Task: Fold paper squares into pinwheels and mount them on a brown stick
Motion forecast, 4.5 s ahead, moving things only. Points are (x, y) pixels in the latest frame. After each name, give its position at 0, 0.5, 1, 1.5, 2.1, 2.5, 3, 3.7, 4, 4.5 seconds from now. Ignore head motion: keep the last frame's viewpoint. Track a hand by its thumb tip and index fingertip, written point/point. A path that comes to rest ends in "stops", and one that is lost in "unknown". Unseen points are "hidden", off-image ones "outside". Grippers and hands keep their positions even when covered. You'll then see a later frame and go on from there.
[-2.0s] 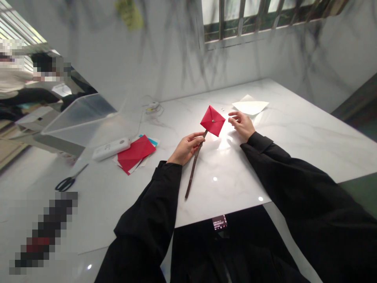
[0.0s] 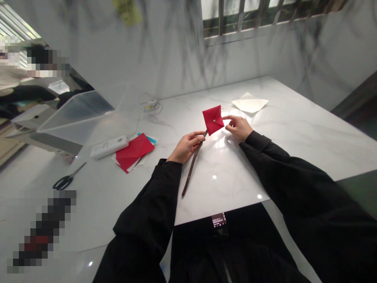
red folded paper pinwheel: (213, 120) (213, 119) (213, 118) (212, 118) (210, 117) (206, 116) (207, 115) (208, 116) (205, 114) (205, 112)
small silver pin: (214, 120) (214, 120) (213, 120) (213, 120) (210, 118) (207, 116) (207, 116) (209, 116) (207, 114) (206, 113)
right hand: (227, 127)/(221, 120) (227, 128)/(220, 123) (228, 127)/(221, 117) (226, 129)/(220, 124) (227, 128)/(224, 117) (216, 136)/(213, 137) (215, 137)/(212, 137) (224, 131)/(220, 129) (218, 129)/(217, 119) (213, 134)/(209, 129)

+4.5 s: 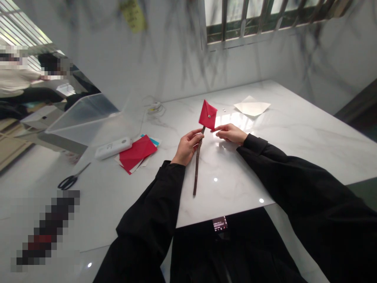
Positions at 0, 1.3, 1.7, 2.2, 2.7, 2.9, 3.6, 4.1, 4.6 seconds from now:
red folded paper pinwheel: (208, 115) (209, 118) (212, 119) stops
small silver pin: (209, 116) (210, 119) (213, 119) stops
right hand: (216, 136)/(212, 131) (225, 129)/(226, 111) (228, 129)/(226, 110) (227, 129)/(223, 121) (227, 132)/(224, 135) (229, 130)/(224, 127) (229, 131)/(224, 133) (230, 128)/(224, 125) (230, 128)/(223, 124)

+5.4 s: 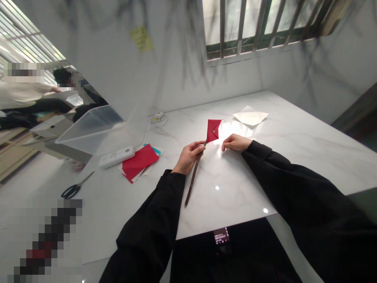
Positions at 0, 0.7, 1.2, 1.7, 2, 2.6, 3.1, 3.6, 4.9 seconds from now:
red folded paper pinwheel: (213, 130) (212, 130) (214, 132) (217, 131) (206, 126) (189, 123) (193, 135) (191, 137) (195, 140)
brown stick: (195, 171) (195, 170) (194, 171) (194, 169) (194, 167) (201, 160) (208, 175) (209, 178) (208, 182)
small silver pin: (214, 131) (214, 131) (216, 132) (211, 128) (208, 125) (190, 122) (193, 135) (191, 137) (195, 140)
left hand: (207, 147)/(206, 143) (207, 147)/(206, 143) (207, 148)/(207, 144) (208, 148)/(208, 144) (201, 144)/(201, 140) (195, 141)/(194, 140) (190, 136)/(192, 138) (190, 136)/(192, 140) (194, 137)/(196, 141)
right hand: (224, 146)/(223, 150) (228, 139)/(223, 134) (232, 140)/(229, 144) (231, 139)/(226, 136) (229, 141)/(227, 144) (193, 153)/(198, 159) (201, 170)/(203, 176) (198, 149)/(199, 154) (203, 145)/(203, 145)

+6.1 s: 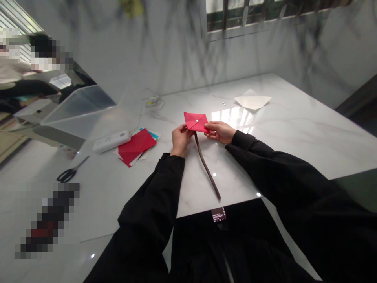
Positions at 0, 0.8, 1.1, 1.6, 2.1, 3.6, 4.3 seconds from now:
red folded paper pinwheel: (196, 122) (198, 127) stops
small silver pin: (197, 121) (198, 126) (199, 127) (200, 129) (200, 129) (219, 126) hidden
left hand: (196, 125)/(193, 124) (200, 126)/(196, 126) (200, 126)/(198, 126) (202, 127)/(200, 126) (202, 128)/(200, 125) (198, 127)/(196, 125) (199, 126)/(196, 125)
right hand: (203, 126)/(205, 126) (205, 126)/(206, 122) (202, 128)/(202, 125) (202, 129)/(201, 129) (203, 129)/(202, 128) (221, 123)/(220, 124) (217, 124)/(217, 122)

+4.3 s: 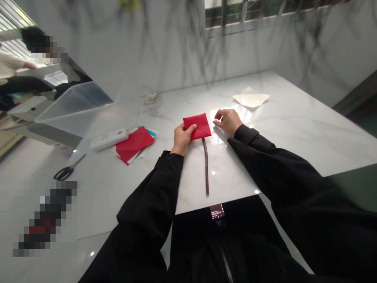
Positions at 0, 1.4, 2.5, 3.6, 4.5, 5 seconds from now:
red folded paper pinwheel: (197, 127) (196, 125) (198, 117) (196, 120) (203, 120) (202, 118)
left hand: (197, 125)/(194, 123) (191, 118)/(192, 122) (183, 120)/(175, 114) (199, 125)/(195, 122) (198, 129)/(194, 119) (189, 124)/(185, 115)
right hand: (215, 122)/(215, 121) (200, 125)/(202, 106) (213, 113)/(216, 107) (211, 121)/(204, 112) (213, 115)/(209, 109) (214, 112)/(211, 107)

